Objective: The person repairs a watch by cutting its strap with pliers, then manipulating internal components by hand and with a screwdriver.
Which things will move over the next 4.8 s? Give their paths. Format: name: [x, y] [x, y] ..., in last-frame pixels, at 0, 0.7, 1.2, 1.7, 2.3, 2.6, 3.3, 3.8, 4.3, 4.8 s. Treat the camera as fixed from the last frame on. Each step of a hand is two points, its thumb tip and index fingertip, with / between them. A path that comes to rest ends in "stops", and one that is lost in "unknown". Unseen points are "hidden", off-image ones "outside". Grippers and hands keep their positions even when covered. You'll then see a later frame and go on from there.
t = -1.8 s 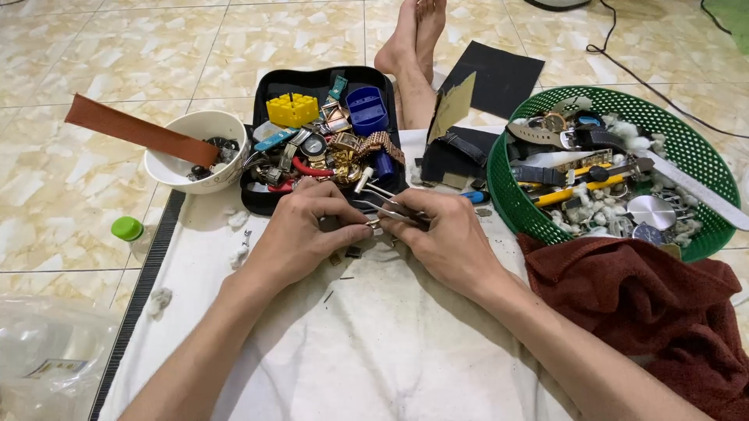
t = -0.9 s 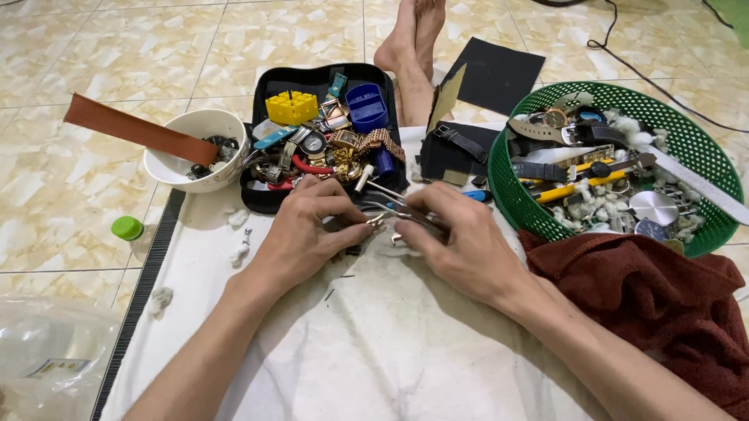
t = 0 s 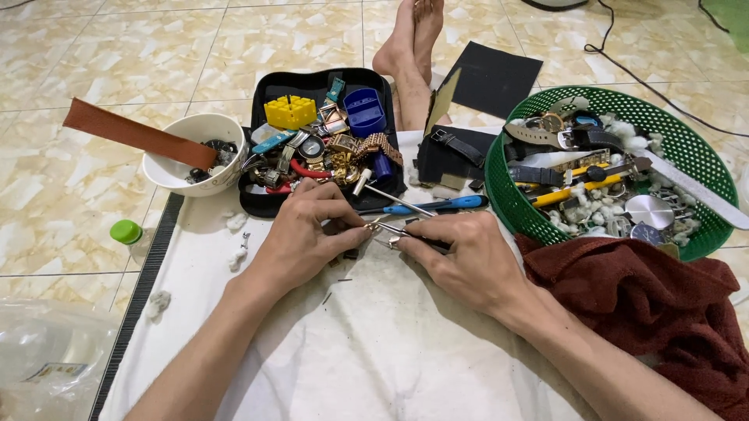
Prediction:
metal tweezers: [415, 237] [416, 238] [416, 240] [408, 238] [397, 236] [396, 234] [396, 232] [406, 233] stops
right hand: [407, 237]/[401, 232] [407, 238]/[402, 230] [406, 238]/[399, 230] [410, 239]/[400, 232] [409, 242]/[407, 251] [410, 242]/[407, 252] [409, 240]/[403, 249] [409, 241]/[398, 230] stops

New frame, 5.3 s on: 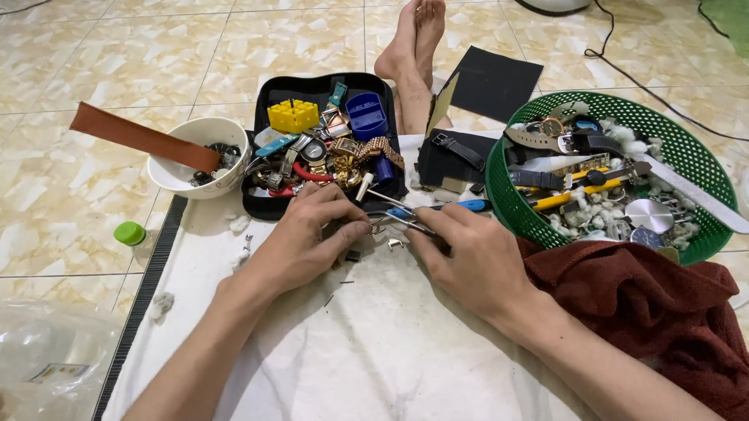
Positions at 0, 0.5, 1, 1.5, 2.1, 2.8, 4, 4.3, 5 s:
metal tweezers: [415, 227] [411, 231] [409, 228] [412, 239] [473, 236] stops
metal-band wristwatch: [360, 228] [367, 224] [367, 223] [345, 229] [354, 226] [353, 235] stops
small silver clasp piece: [394, 243] hidden hidden hidden [390, 221] [376, 232] stops
left hand: [369, 224]/[368, 228] [365, 215]/[369, 226] [372, 223]/[374, 221] [367, 216]/[370, 212] [367, 225]/[375, 216] [361, 233]/[372, 226] [375, 235]/[375, 231] [375, 236]/[373, 234] [369, 236]/[368, 238]
right hand: [410, 231]/[411, 213] [389, 240]/[385, 202] [388, 229]/[375, 207] [405, 245]/[390, 239] [404, 221]/[394, 216] [388, 234]/[379, 219] [387, 235]/[395, 216] [387, 236]/[390, 223] [362, 286]/[361, 279]

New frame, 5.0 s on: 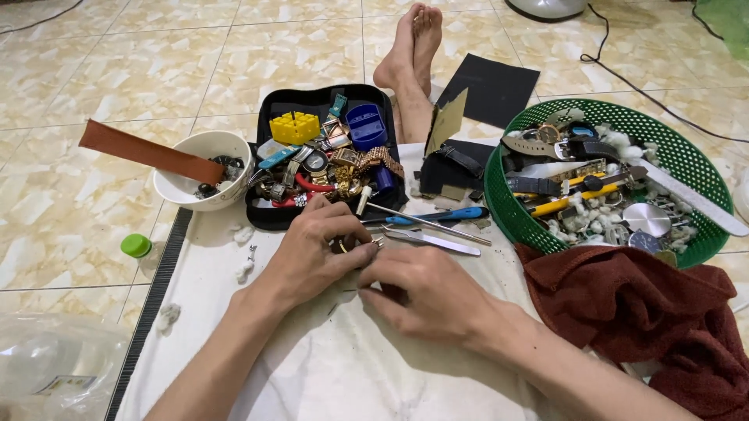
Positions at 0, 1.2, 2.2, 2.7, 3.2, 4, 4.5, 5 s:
right hand: [364, 295]/[363, 288] [389, 239]/[381, 231] [384, 240]/[372, 233] [383, 241]/[370, 235] [389, 239]/[375, 232] [383, 236]/[370, 232] stops

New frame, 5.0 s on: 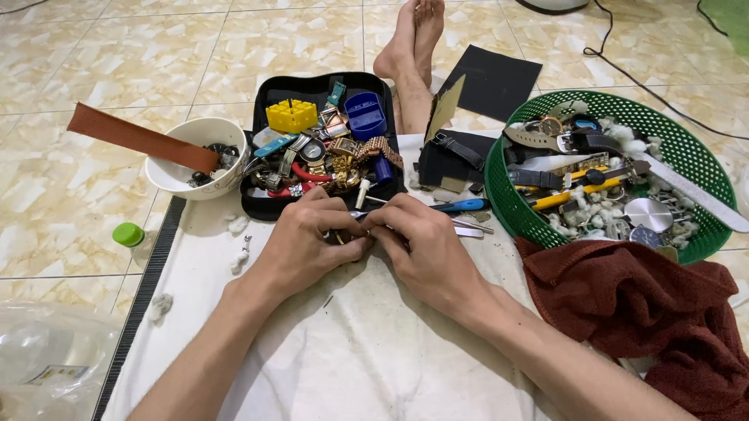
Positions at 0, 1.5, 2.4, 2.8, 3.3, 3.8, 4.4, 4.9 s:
right hand: [377, 228]/[364, 225] [385, 245]/[377, 239] [387, 236]/[382, 231] [384, 231]/[371, 223] [372, 226]/[360, 220] [373, 228]/[359, 222] [379, 235]/[362, 208] [377, 238]/[357, 212]

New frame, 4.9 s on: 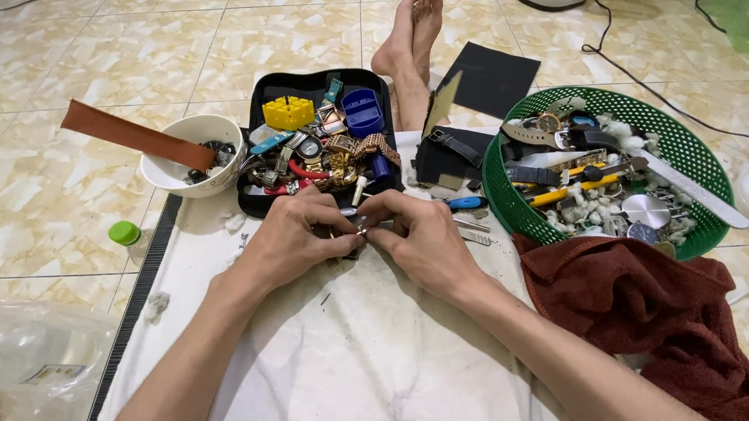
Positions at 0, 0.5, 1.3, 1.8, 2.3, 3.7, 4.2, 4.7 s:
right hand: [374, 236]/[354, 209] [368, 226]/[360, 223] stops

